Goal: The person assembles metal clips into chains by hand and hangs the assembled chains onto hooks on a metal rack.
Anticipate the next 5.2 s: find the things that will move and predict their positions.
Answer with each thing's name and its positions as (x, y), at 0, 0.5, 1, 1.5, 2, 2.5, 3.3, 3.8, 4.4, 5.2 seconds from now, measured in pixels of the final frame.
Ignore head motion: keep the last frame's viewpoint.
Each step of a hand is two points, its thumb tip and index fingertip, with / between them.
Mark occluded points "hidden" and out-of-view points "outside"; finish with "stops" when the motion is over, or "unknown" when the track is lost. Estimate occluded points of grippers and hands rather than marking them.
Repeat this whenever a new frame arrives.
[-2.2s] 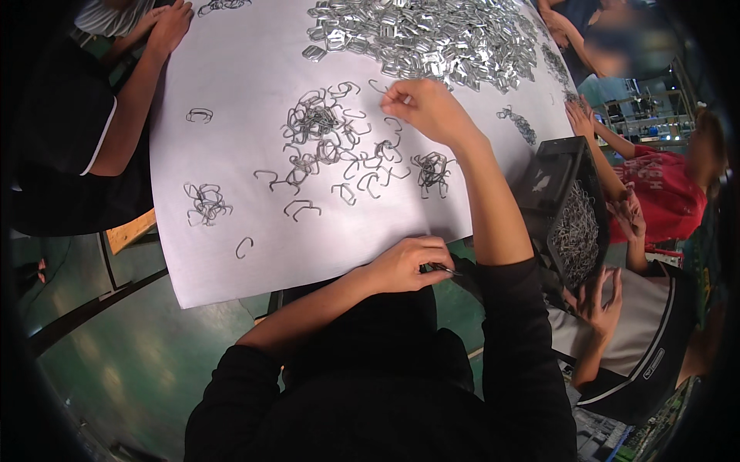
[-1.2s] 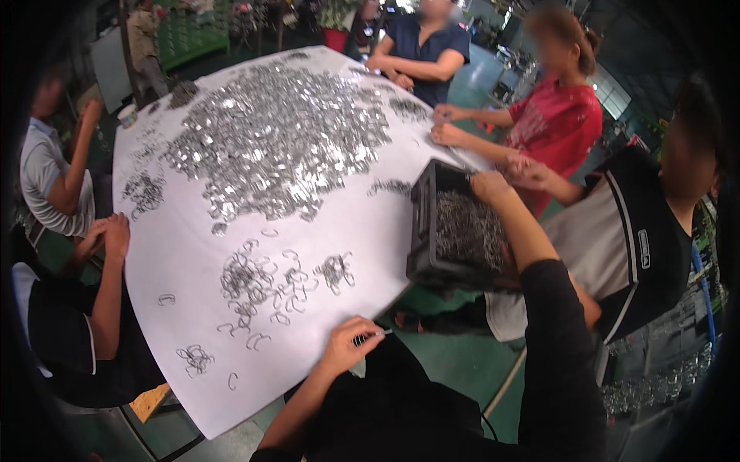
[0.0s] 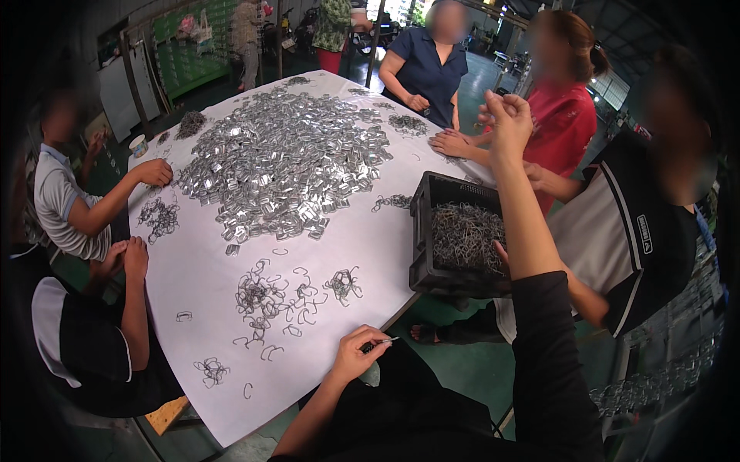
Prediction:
chain of metal clips and hooks: (379, 342) (379, 342) (380, 341) (379, 341) (379, 342) (380, 343) (392, 344) (394, 344) (393, 343) (387, 345)
right hand: (489, 91)/(503, 96) (488, 90)/(503, 95) (491, 93)/(506, 97) (490, 96)/(505, 99) (487, 98)/(500, 97) (496, 124)/(504, 117) (256, 295)/(248, 291) (254, 263)/(247, 258) (275, 301)/(272, 296) (392, 250)/(394, 239)

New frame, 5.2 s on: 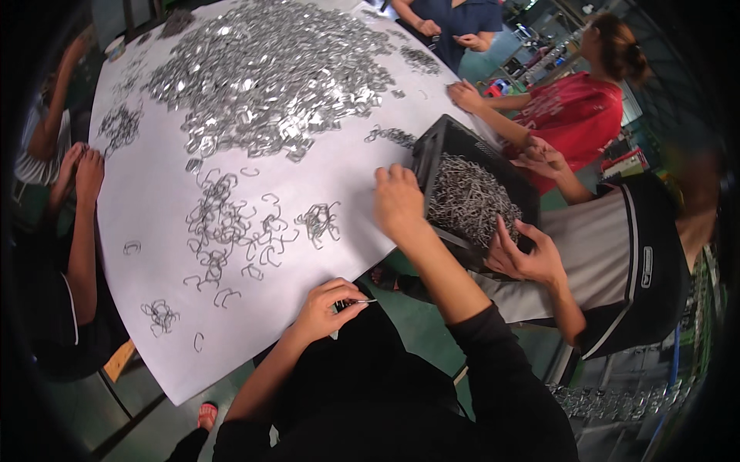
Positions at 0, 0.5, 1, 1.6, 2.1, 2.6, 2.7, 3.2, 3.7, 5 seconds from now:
chain of metal clips and hooks: (356, 303) (350, 304) (362, 305) (366, 295) (366, 285) (378, 275) (378, 274) (382, 278) (367, 292) (346, 305)
flat silver clip: hidden hidden hidden hidden hidden (292, 148) (290, 147) (340, 249) (368, 287) (351, 304)
left hand: (362, 307)/(362, 299) (362, 307)/(363, 300) (371, 310)/(371, 303) (363, 298)/(365, 290) (362, 291)/(358, 282) (279, 148)/(294, 137) (277, 146)/(295, 138) (340, 256)/(333, 242) (362, 298)/(363, 292) (344, 314)/(345, 307)
right hand: (378, 192)/(382, 179) (261, 197)/(256, 190) (235, 206)/(237, 201) (330, 227)/(333, 214) (385, 280)/(393, 275) (398, 284)/(410, 284) (398, 284)/(409, 284) (391, 287)/(401, 287) (373, 297)/(382, 296) (251, 232)/(247, 220)

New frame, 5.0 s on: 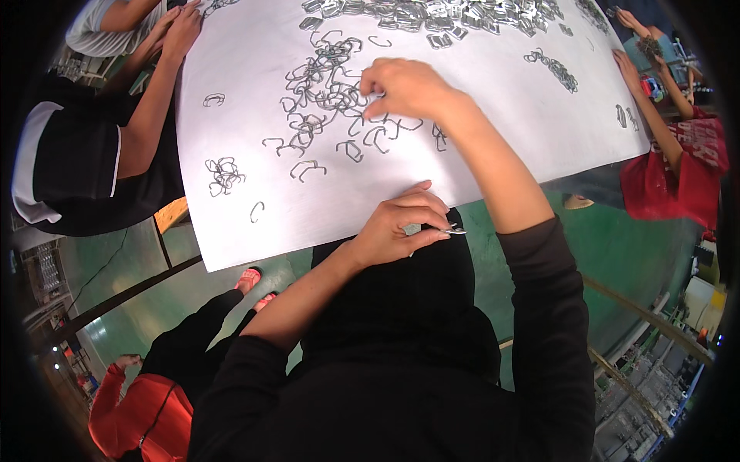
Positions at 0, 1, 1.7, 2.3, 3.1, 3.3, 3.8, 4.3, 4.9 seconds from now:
chain of metal clips and hooks: (449, 230) (445, 232) (473, 220) (495, 227) (488, 220) (484, 215) (493, 220) (466, 225) (471, 228)
flat silver clip: (453, 231) (456, 232) (472, 216) (502, 229) hidden hidden hidden hidden hidden
flat silver clip: hidden hidden hidden hidden (464, 159) (480, 201) (494, 218) (474, 227) (480, 230)
C-shaped wire hook: hidden (362, 91) (495, 225) (509, 241) (488, 219) (482, 218) hidden hidden hidden
left hand: (441, 238)/(446, 232) (446, 240)/(447, 233) (462, 225)/(467, 213) (450, 90)/(449, 81) (458, 159)/(457, 148) (473, 203)/(474, 188) (478, 223)/(484, 215) (466, 233)/(474, 225) (476, 238)/(480, 230)
right hand: (368, 107)/(368, 93) (367, 91)/(371, 83) (504, 233)/(512, 218) (514, 246)/(527, 249) (488, 229)/(499, 231) (483, 231)/(495, 230) (491, 232)/(508, 228) (424, 75)/(423, 70) (380, 69)/(381, 66)

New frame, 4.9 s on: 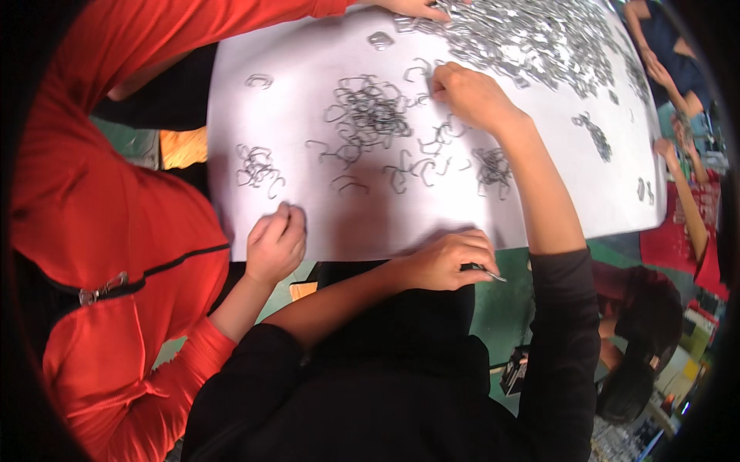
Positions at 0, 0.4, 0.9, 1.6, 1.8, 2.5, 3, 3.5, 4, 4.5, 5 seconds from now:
chain of metal clips and hooks: (486, 271) (475, 266) (492, 272) (491, 273) (492, 274) (488, 271) (515, 262) (526, 277) (533, 279) (520, 274) (490, 263)
flat silver clip: (494, 275) (496, 275) (498, 276) (496, 275) (497, 276) (497, 274) (517, 261) (540, 280) (540, 279) hidden hidden
flat silver clip: hidden hidden hidden hidden hidden hidden hidden hidden hidden (533, 265) (494, 263)
C-shaped wire hook: hidden hidden hidden hidden hidden (407, 138) (534, 277) (542, 288) (540, 288) hidden hidden
large tangle of wire hooks: (370, 111) (369, 111) (424, 79) stops
left hand: (488, 281)/(493, 275) (486, 280)/(493, 273) (490, 280)/(495, 276) (490, 281)/(494, 278) (490, 280)/(494, 277) (491, 279)/(495, 273) (505, 267)/(517, 261) (527, 193)/(536, 180) (533, 87)/(527, 88) (536, 262)/(543, 254) (485, 265)/(492, 261)
right hand: (436, 96)/(438, 92) (326, 83)/(323, 70) (440, 77)/(417, 60) (391, 121)/(388, 113) (397, 114)/(390, 102) (418, 140)/(419, 130) (534, 288)/(551, 281) (539, 294)/(552, 303) (538, 291)/(550, 299) (521, 280)/(531, 286) (533, 229)/(537, 221)

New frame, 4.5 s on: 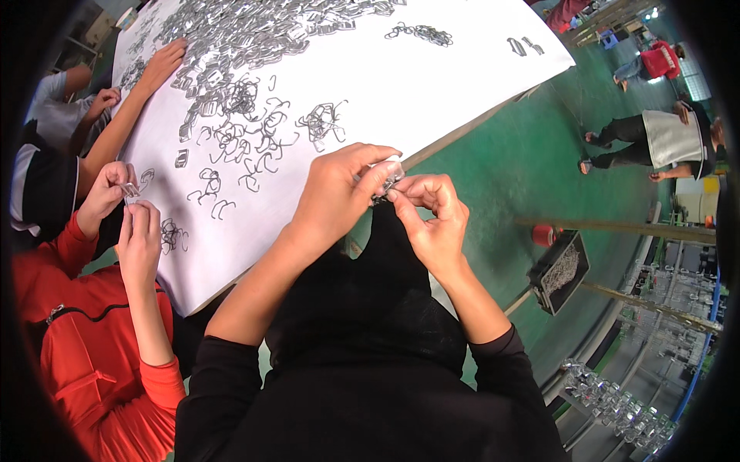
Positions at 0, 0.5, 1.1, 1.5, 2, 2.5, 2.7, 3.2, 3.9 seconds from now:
chain of metal clips and hooks: (385, 188) (365, 200) (365, 205) stops
flat silver clip: (390, 171) (369, 198) (369, 203) stops
small tangle of wire hooks: (321, 120) (321, 120) (371, 89) (358, 98) (341, 110) (374, 89) stops
left hand: (386, 166)/(395, 155) (362, 205)/(366, 197) (363, 210)/(366, 201) (362, 210)/(367, 201) (363, 209)/(366, 201) (362, 212)/(365, 203) (362, 213)/(365, 204) (357, 214)/(361, 205) (356, 215)/(361, 206)
right hand: (395, 194)/(410, 192) (380, 144)/(380, 135) (384, 76)/(374, 68) (344, 118)/(340, 113) (333, 121)/(332, 114) (385, 90)/(385, 84) (359, 104)/(359, 97) (356, 95)/(359, 87) (387, 81)/(394, 80)

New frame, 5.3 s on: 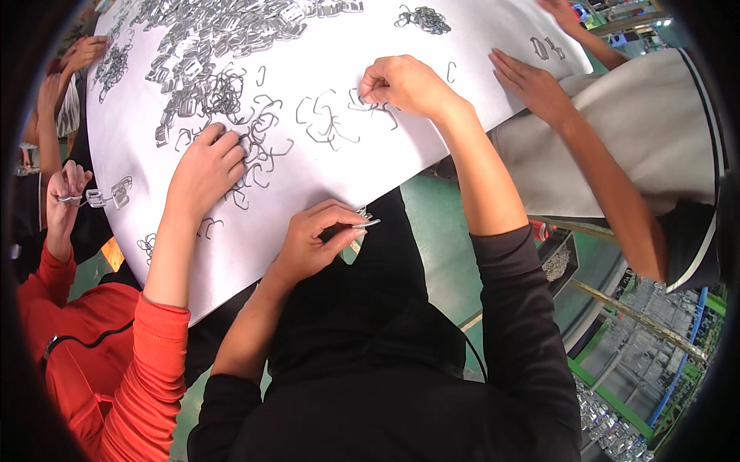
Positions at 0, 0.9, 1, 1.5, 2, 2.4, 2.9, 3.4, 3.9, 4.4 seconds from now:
chain of metal clips and hooks: (363, 219) (364, 221) (364, 220) (362, 216) (363, 212) (367, 215) (366, 219) (375, 205) (417, 207) (612, 296)
flat silver clip: (367, 224) (368, 224) (367, 223) (365, 214) (365, 211) (370, 213) (371, 217) (376, 206) (416, 205) (676, 315)
C-shaped wire hook: hidden hidden hidden hidden hidden hidden (333, 110) (389, 179) (436, 195) (693, 339)
left hand: (356, 232)/(360, 222) (355, 232)/(360, 224) (355, 230)/(360, 223) (355, 224)/(359, 215) (354, 221)/(359, 211) (355, 222)/(363, 213) (358, 224)/(367, 216) (364, 216)/(371, 204) (400, 212)/(409, 193) (465, 136)/(476, 121)
right hand: (373, 96)/(367, 94) (350, 102)/(359, 98) (346, 101)/(353, 97) (395, 101)/(392, 101) (399, 157)/(401, 137) (403, 133)/(401, 116) (336, 110)/(344, 103) (395, 180)/(399, 168) (439, 209)/(455, 206) unknown

